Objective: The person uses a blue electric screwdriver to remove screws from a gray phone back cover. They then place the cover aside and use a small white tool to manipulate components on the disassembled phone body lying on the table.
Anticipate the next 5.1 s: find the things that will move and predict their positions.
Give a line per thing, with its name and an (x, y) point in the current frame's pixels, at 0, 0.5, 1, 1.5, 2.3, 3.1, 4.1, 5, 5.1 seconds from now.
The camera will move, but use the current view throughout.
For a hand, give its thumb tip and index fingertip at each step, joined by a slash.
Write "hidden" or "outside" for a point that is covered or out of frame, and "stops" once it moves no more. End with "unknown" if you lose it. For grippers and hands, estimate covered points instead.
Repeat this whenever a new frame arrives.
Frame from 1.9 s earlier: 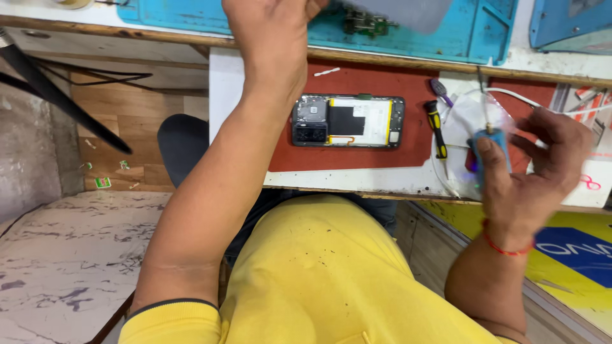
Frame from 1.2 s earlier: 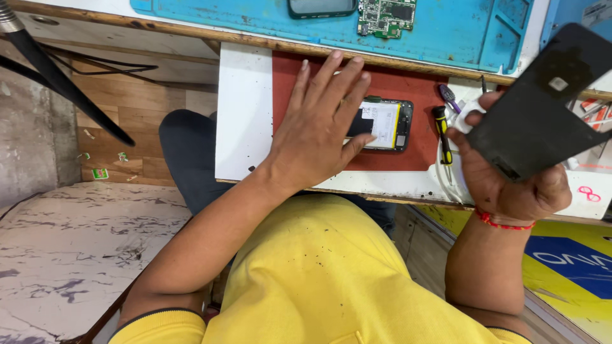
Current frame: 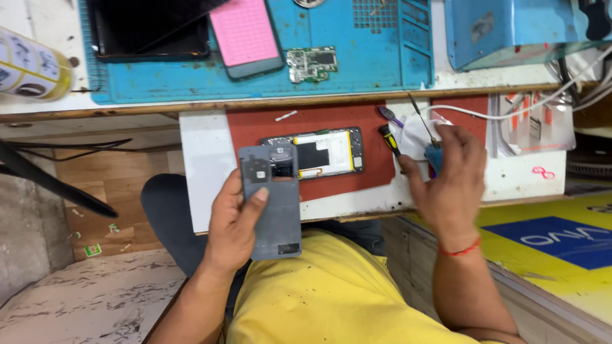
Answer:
gray phone back cover: (272, 203) (276, 207) (270, 206) (268, 209) (264, 215) (263, 225) (268, 228) (269, 190) (258, 189)
blue electric screwdriver: (435, 157) (450, 166) (474, 142) (356, 183) (349, 204) (346, 206) (346, 216) (337, 186) (337, 183)
left hand: (264, 190)/(271, 168) (269, 190)/(275, 178) (264, 186)/(266, 173) (274, 189)/(267, 180) (272, 196)/(259, 177) (269, 206)/(261, 178) (275, 211)/(270, 180) (240, 211)/(243, 194) (229, 212)/(238, 188)
right hand: (405, 163)/(428, 136) (464, 149)/(497, 127) (457, 136)/(478, 121) (364, 185)/(354, 150) (351, 210)/(341, 176) (353, 209)/(342, 181) (355, 219)/(340, 192) (330, 190)/(328, 163) (336, 184)/(331, 149)

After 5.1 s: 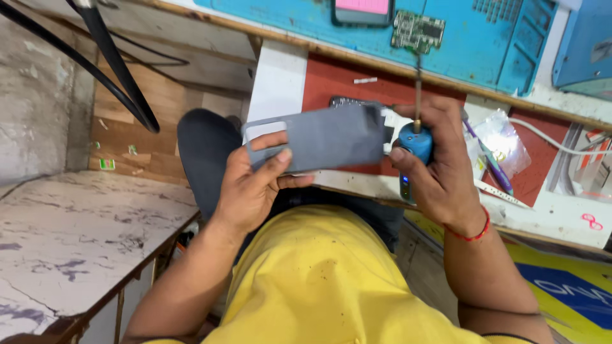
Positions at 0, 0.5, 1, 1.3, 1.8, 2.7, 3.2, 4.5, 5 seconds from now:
gray phone back cover: (318, 140) (295, 111) (296, 114) (304, 114) (260, 117) (314, 107) (447, 38) (438, 44) (438, 44)
blue electric screwdriver: (414, 153) (367, 183) (365, 190) (375, 199) (476, 166) (470, 184) (470, 184) (541, 174) (492, 164)
black and yellow G-21 glue tube: hidden hidden hidden hidden hidden hidden (580, 98) (300, 96) (306, 91)
left hand: (283, 152)/(295, 133) (258, 149)/(271, 109) (255, 145)/(276, 112) (260, 147)/(275, 111) (242, 142)/(250, 112) (292, 125)/(299, 103) (419, 72)/(401, 36) (307, 101)/(296, 67) (320, 97)/(303, 64)
right hand: (398, 158)/(406, 121) (361, 189)/(362, 159) (356, 194)/(356, 166) (370, 200)/(367, 172) (488, 146)/(523, 131) outside (537, 122)/(583, 107) (536, 172)/(559, 142) (501, 153)/(513, 131)

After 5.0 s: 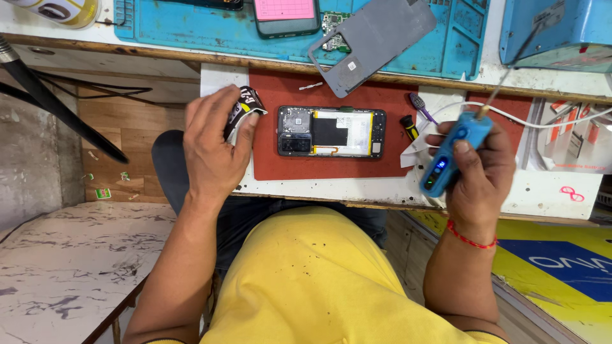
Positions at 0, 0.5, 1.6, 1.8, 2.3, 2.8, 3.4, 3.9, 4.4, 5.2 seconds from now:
gray phone back cover: (374, 40) (380, 39) (402, 45) (401, 45) (403, 47) (403, 51) (408, 57) stops
blue electric screwdriver: (455, 153) (426, 152) (450, 120) (447, 124) (449, 126) (450, 126) (447, 132) (438, 135) (432, 141) (425, 141)
left hand: (258, 115)/(232, 86) (327, 83)/(331, 83) (373, 84)/(371, 96) (372, 84)/(370, 96) (371, 84)/(369, 97) (372, 87)/(371, 99) (375, 94)/(371, 109) stops
right hand: (457, 142)/(467, 116) (420, 146)/(416, 130) (435, 123)/(453, 109) (432, 125)/(446, 118) (432, 128)/(444, 118) (435, 131)/(445, 115) (432, 136)/(439, 122) (427, 138)/(431, 127) (419, 145)/(424, 132) (414, 147)/(418, 130)

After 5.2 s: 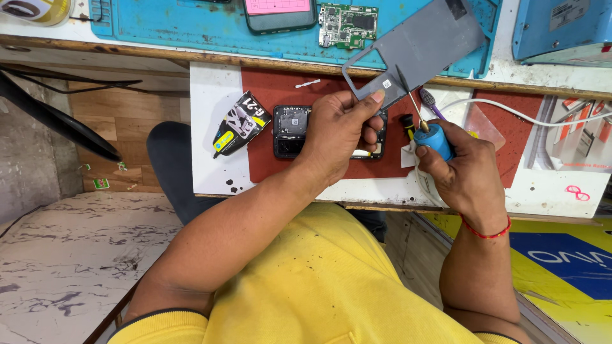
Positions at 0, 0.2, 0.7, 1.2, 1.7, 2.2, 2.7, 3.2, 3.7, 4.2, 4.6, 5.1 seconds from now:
gray phone back cover: (416, 53) (414, 58) (429, 66) (415, 73) (396, 87) (403, 89) (396, 88) (405, 89) (410, 91) stops
blue electric screwdriver: (432, 141) (436, 141) (426, 156) (422, 165) (420, 167) (416, 172) (417, 170) (410, 174) (407, 177) stops
left hand: (378, 98)/(379, 110) (387, 104)/(388, 107) (383, 112)/(375, 113) (370, 127)/(363, 127) (364, 137)/(363, 138) (363, 140)/(358, 143) (363, 141)/(354, 144) (363, 142)/(357, 143) (366, 144)/(365, 144) (367, 145)/(372, 139) stops
right hand: (421, 149)/(425, 130) (425, 148)/(427, 131) (412, 160)/(417, 144) (406, 172)/(409, 152) (404, 175)/(410, 154) (401, 182)/(406, 157) (400, 179)/(406, 155) (396, 185)/(402, 159) (393, 188)/(398, 160) (392, 188)/(396, 163) stops

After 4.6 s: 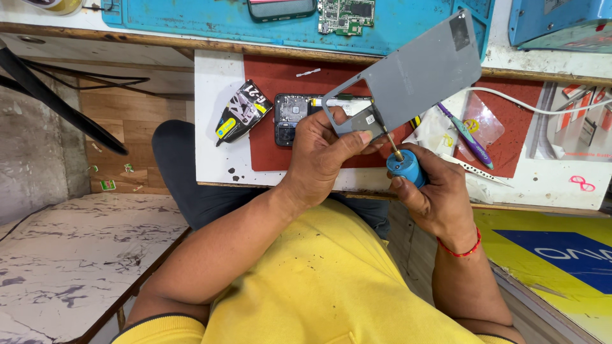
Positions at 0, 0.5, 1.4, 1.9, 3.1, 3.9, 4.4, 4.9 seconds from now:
gray phone back cover: (404, 79) (409, 81) (404, 78) (404, 70) (405, 75) (402, 75) (406, 75) (438, 107)
blue electric screwdriver: (404, 167) (401, 170) (401, 169) (399, 167) (393, 176) (393, 177) (391, 180) (387, 184)
left hand: (364, 135)/(370, 129) (367, 135)/(373, 128) (367, 138)/(360, 142) (366, 140)/(362, 145) (365, 142)/(358, 149) stops
right hand: (391, 179)/(397, 152) (388, 182)/(393, 154) (388, 178)/(388, 155) (385, 180)/(384, 155) (382, 188)/(383, 160) (382, 190)/(384, 163) (379, 193)/(382, 168) (377, 196)/(377, 175)

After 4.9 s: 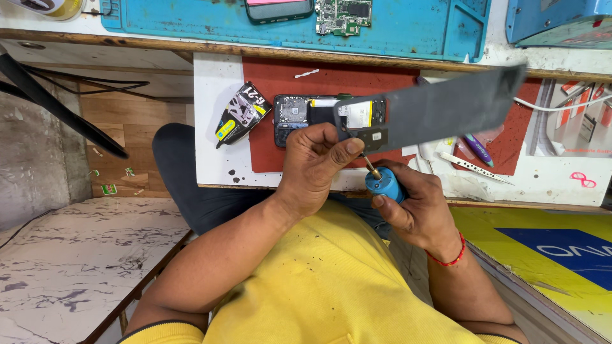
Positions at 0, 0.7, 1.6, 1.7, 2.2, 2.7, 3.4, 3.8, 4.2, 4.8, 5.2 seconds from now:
gray phone back cover: (430, 109) (394, 84) (397, 85) (400, 88) (396, 82) (392, 77) (381, 80) (378, 76) (379, 80) (381, 80) (377, 77)
blue electric screwdriver: (383, 185) (379, 185) (377, 185) (376, 185) (375, 185) (375, 183) (364, 187) (370, 182) (368, 183) (368, 184) (365, 188)
left hand: (354, 144)/(353, 152) (341, 155)/(354, 159) (339, 157)/(351, 160) (339, 157)/(352, 158) (340, 157)/(351, 158) (339, 157)/(350, 164) (339, 164)/(349, 160) (334, 157)/(350, 155) stops
right hand: (373, 198)/(373, 176) (368, 198)/(369, 175) (368, 198)/(371, 175) (367, 198)/(369, 176) (364, 198)/(365, 175) (368, 195)/(362, 174) (357, 202)/(354, 173) (358, 195)/(360, 169) (357, 197)/(358, 171) stops

